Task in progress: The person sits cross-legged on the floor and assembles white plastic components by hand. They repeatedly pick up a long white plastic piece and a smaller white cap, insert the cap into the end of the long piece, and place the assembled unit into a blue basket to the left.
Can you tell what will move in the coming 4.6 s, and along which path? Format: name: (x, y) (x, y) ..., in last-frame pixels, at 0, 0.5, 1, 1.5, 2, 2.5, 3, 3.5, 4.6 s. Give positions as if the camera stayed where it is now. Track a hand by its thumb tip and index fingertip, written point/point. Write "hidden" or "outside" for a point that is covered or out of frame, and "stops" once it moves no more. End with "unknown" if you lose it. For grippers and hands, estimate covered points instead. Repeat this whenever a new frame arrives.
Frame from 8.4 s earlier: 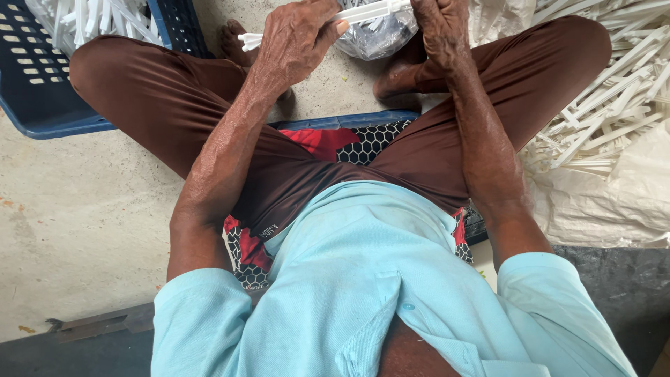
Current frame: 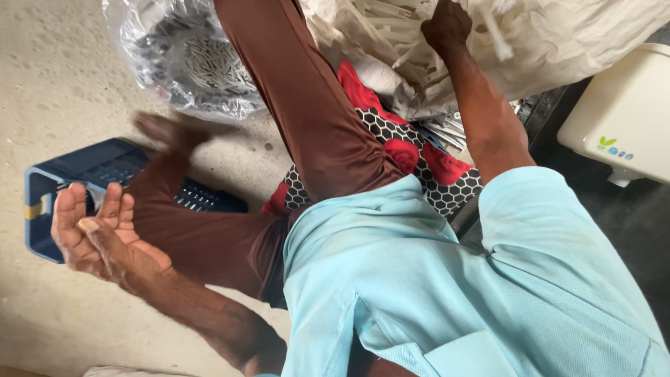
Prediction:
long white plastic piece: hidden hidden hidden outside outside (286, 105) (241, 207) (246, 200) (249, 190)
long white plastic piece: hidden hidden hidden outside outside (167, 92) (183, 183) (213, 213) (234, 190)
left hand: (82, 216)/(68, 197) (121, 246)/(112, 229) (137, 241)/(126, 231) (140, 275)/(140, 262) (192, 232)/(180, 221) (202, 219)/(199, 196) (193, 184)/(187, 171) (239, 237)/(229, 231) (244, 198)/(239, 211)

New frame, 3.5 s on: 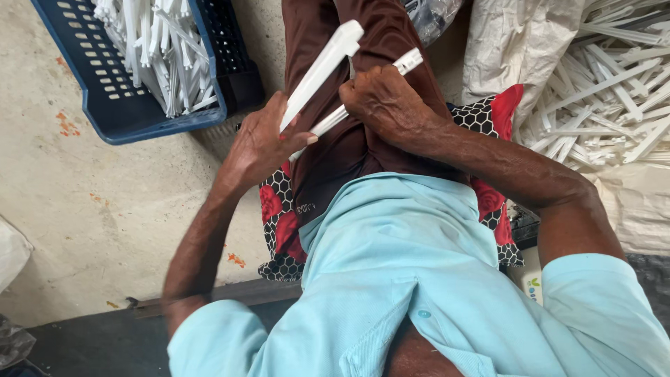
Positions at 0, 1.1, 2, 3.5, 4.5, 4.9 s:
long white plastic piece: (345, 110) (361, 105) (362, 96) (378, 98) stops
long white plastic piece: (306, 89) (349, 90) (350, 77) (364, 88) stops
small white plastic cap: hidden (479, 78) (443, 81) (458, 84) stops
left hand: (313, 137)/(295, 118) (347, 106)/(328, 112) (356, 96)/(320, 104) (374, 99)/(351, 97) stops
right hand: (356, 95)/(366, 99) (479, 77)/(481, 73) (457, 76)/(460, 70) (467, 82)/(473, 79) (470, 76)/(474, 96) (471, 80)/(471, 92)

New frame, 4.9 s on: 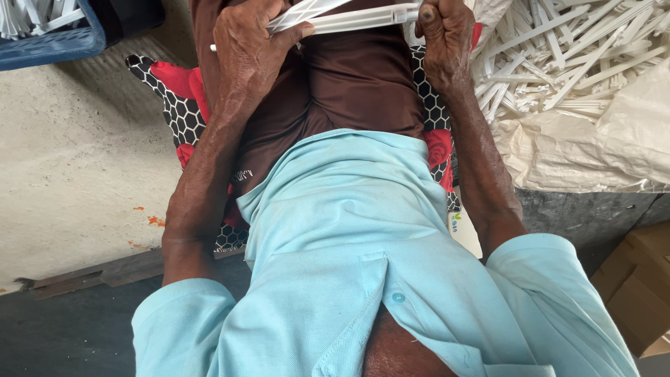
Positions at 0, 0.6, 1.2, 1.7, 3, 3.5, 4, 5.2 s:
long white plastic piece: (298, 13) (297, 16) (295, 17) (294, 18) (290, 24) (290, 23) hidden hidden
left hand: (314, 28)/(287, 21) (312, 32)/(287, 15) (311, 34)/(285, 15) (309, 34)/(279, 25) (307, 35)/(268, 27) (310, 32)/(276, 29) stops
right hand: (428, 9)/(424, 24) (423, 10)/(423, 33) (426, 6)/(420, 35) (422, 9)/(425, 36) (426, 26)/(429, 34) (434, 26)/(432, 28) (425, 21)/(430, 19) outside/(431, 32)

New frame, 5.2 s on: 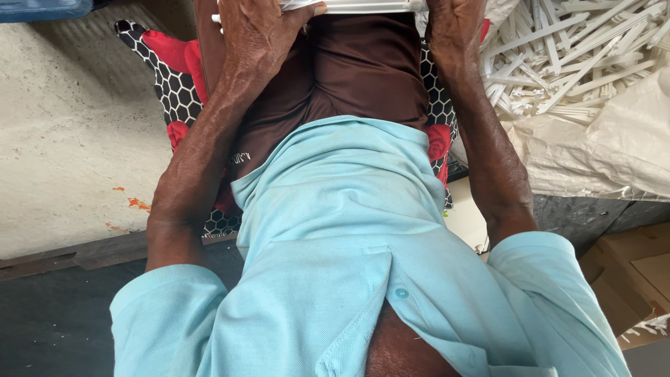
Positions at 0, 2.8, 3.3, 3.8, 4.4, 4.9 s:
left hand: (318, 9)/(283, 7) outside outside outside outside outside

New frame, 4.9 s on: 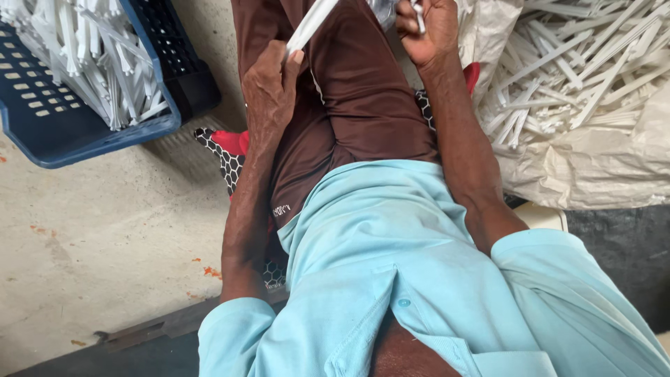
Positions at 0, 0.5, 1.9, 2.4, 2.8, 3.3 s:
long white plastic piece: (299, 39) (322, 58) (321, 67) stops
small white plastic cap: (419, 17) (414, 25) (405, 31) (389, 42) (391, 43) (388, 48)
left hand: (302, 51)/(289, 64) (316, 69)/(299, 74) (318, 69)/(310, 74) (319, 72)/(311, 71) stops
right hand: outside (425, 18)/(417, 20) (415, 33)/(419, 32) (393, 43)/(397, 38) (393, 48)/(402, 42) (394, 36)/(403, 55)

